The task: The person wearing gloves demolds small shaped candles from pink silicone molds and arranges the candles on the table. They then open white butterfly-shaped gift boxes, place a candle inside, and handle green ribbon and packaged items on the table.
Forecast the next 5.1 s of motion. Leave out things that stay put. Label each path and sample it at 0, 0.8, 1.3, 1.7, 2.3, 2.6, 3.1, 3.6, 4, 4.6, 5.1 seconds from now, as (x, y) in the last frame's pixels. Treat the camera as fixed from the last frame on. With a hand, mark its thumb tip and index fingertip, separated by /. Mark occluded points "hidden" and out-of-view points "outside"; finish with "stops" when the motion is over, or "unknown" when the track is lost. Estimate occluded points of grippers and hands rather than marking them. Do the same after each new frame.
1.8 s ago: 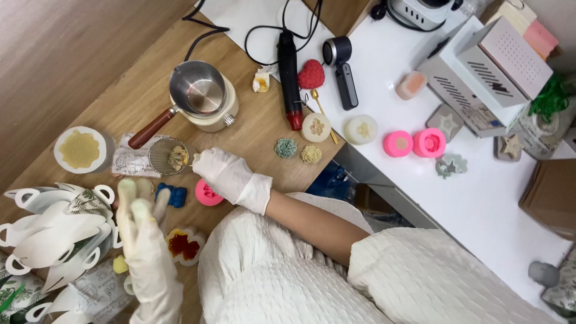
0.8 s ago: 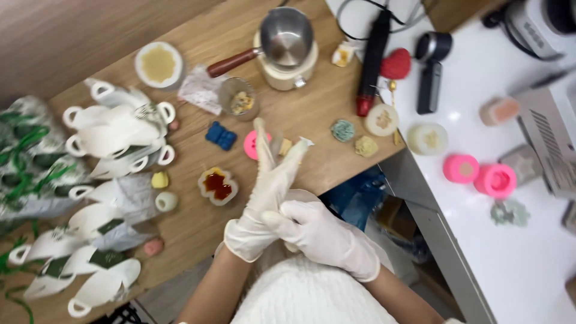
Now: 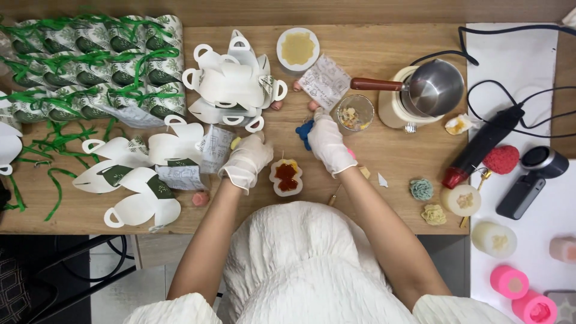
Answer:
bunch of small pink wax pieces: (297, 99) (275, 110) (308, 114) (442, 90) (424, 93) stops
small white triangular scraper: (383, 180) (383, 180) (383, 180) (383, 180) (383, 180) (383, 180) (383, 180) (383, 180) (383, 180) (389, 166) (389, 163)
left hand: (271, 144)/(263, 143) (271, 97)/(262, 94) (295, 118)/(304, 110) (441, 82)/(440, 82) (388, 114)/(371, 98) (369, 150)/(357, 121) (308, 223)/(251, 198) (310, 203)/(265, 159) (316, 193)/(270, 161) (300, 192)/(265, 151) (300, 207)/(255, 167)
right hand: (307, 121)/(312, 108) (272, 109)/(284, 83) (306, 122)/(303, 104) (450, 102)/(444, 76) (573, 156)/(544, 137) (500, 190)/(481, 174) (375, 209)/(365, 198) (397, 193)/(399, 188) (403, 182)/(408, 177) (398, 163)/(405, 164) (378, 164)/(388, 163)

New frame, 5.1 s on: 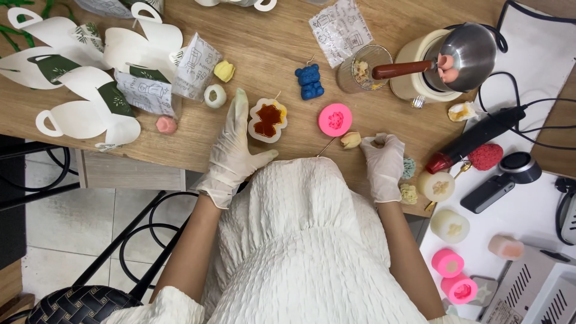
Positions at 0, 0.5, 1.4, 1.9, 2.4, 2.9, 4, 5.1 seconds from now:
pink rose-shaped candle: (167, 124) (167, 124) (167, 124) (167, 124) (167, 124) (167, 124) (180, 118) (468, 55)
small white triangular scraper: (375, 142) hidden hidden (275, 98) (265, 93) (262, 94) (307, 114) (335, 144)
printed white paper sachet: (146, 94) (146, 94) (146, 94) (146, 94) (146, 94) (146, 94) (170, 95) (170, 134)
left hand: (275, 156)/(240, 90) (268, 146)/(233, 93) (252, 137)/(230, 103) (276, 138)/(237, 92) (269, 140)/(239, 94) (269, 142)/(241, 96) (147, 119)/(183, 108) (495, 69)/(495, 44)
right hand: (364, 140)/(374, 142) (378, 131)/(388, 143) (386, 136)/(391, 136) (282, 88)/(280, 95) (273, 77)/(272, 83) (271, 74)/(268, 82) (317, 102)/(311, 108) (345, 144)/(339, 145)

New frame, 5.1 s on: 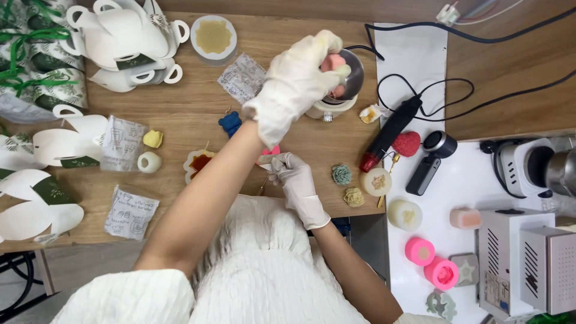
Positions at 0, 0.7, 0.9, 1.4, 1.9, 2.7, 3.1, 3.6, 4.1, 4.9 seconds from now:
pink rose-shaped candle: (334, 64) (334, 80) stops
small white triangular scraper: (265, 166) (236, 147) (209, 142) (194, 139) (189, 143) (203, 144) (208, 149) (216, 153) (217, 156) (232, 160)
printed white paper sachet: (131, 213) (131, 213) (131, 213) (131, 213) (98, 214) (111, 182) (89, 184) stops
left hand: (341, 70)/(335, 52) (206, 185)/(154, 162) (209, 184)/(148, 161) (145, 184)/(102, 175) (126, 226)/(86, 190) (152, 186)/(121, 164) (187, 185)/(140, 161) (217, 181)/(173, 136) (215, 170)/(199, 145) (215, 152)/(207, 151)
right hand: (276, 162)/(272, 166) (242, 144)/(236, 144) (214, 138)/(209, 138) (195, 127)/(193, 133) (188, 131)/(186, 137) (208, 138)/(204, 142) (216, 144)/(208, 146) (226, 149)/(220, 150) (223, 151)/(220, 153) (240, 159)/(235, 160)

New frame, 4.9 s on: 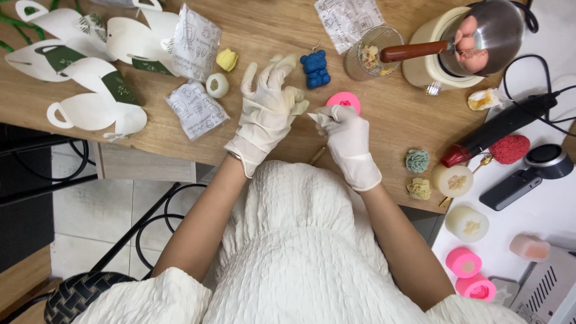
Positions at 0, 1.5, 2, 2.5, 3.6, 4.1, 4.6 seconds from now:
small white triangular scraper: (313, 116) (293, 86) (286, 80) (290, 91) (288, 105) stops
left hand: (302, 104)/(296, 100) (244, 75)/(245, 70) (228, 129)/(224, 124) (245, 129)/(241, 122) (253, 127)/(248, 122) (265, 131)/(261, 110) (261, 130)/(258, 107)
right hand: (322, 118)/(316, 118) (304, 85)/(295, 81) (292, 65)/(289, 68) (298, 83)/(294, 84) (291, 104)/(291, 100) (285, 107)/(287, 104) (295, 106)/(291, 102)

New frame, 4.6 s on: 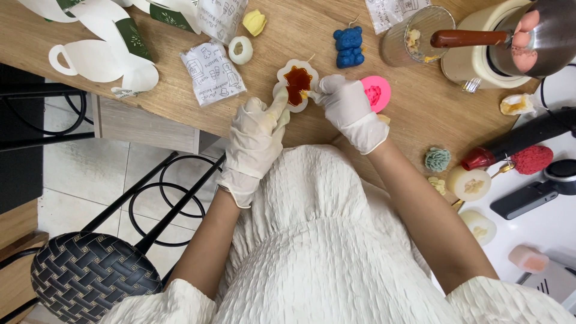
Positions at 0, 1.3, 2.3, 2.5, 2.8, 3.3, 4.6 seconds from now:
small white triangular scraper: (311, 95) (320, 107) (443, 78) (458, 64) (352, 96) (324, 83) (310, 103)
left hand: (286, 117)/(286, 91) (306, 136)/(311, 110) (368, 81)/(416, 37) (388, 156)/(406, 122) (330, 152)/(321, 127) (301, 140)/(278, 105) (310, 146)/(278, 113)
right hand: (322, 94)/(318, 89) (324, 110)/(322, 108) (438, 86)/(438, 78) (465, 68)/(456, 70) (358, 101)/(359, 90) (333, 83)/(327, 83) (317, 108)/(315, 101)

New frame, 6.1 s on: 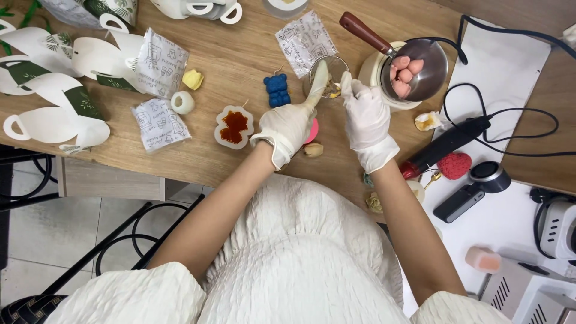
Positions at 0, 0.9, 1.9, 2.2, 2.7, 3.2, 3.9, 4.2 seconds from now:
small white triangular scraper: (337, 87) (332, 147) (331, 124) stops
printed white paper sachet: (160, 124) (160, 124) (136, 215) (112, 173) (85, 169) (82, 199) (104, 163) (80, 161)
printed white paper sachet: (162, 63) (162, 63) (162, 63) (162, 63) (162, 63) (162, 63) (105, 135) (67, 134)
left hand: (308, 118)/(324, 75) (243, 170)/(235, 158) (95, 211)/(110, 205) (58, 166)/(84, 145) outside/(22, 164) (49, 183)/outside (50, 162)/(26, 127) (28, 157)/outside
right hand: (349, 93)/(342, 77) (334, 148)/(339, 140) (115, 233)/(122, 199) (99, 163)/(107, 152) (97, 105)/(99, 92) (103, 131)/(115, 129) (94, 144)/(105, 139) (94, 109)/(106, 104)

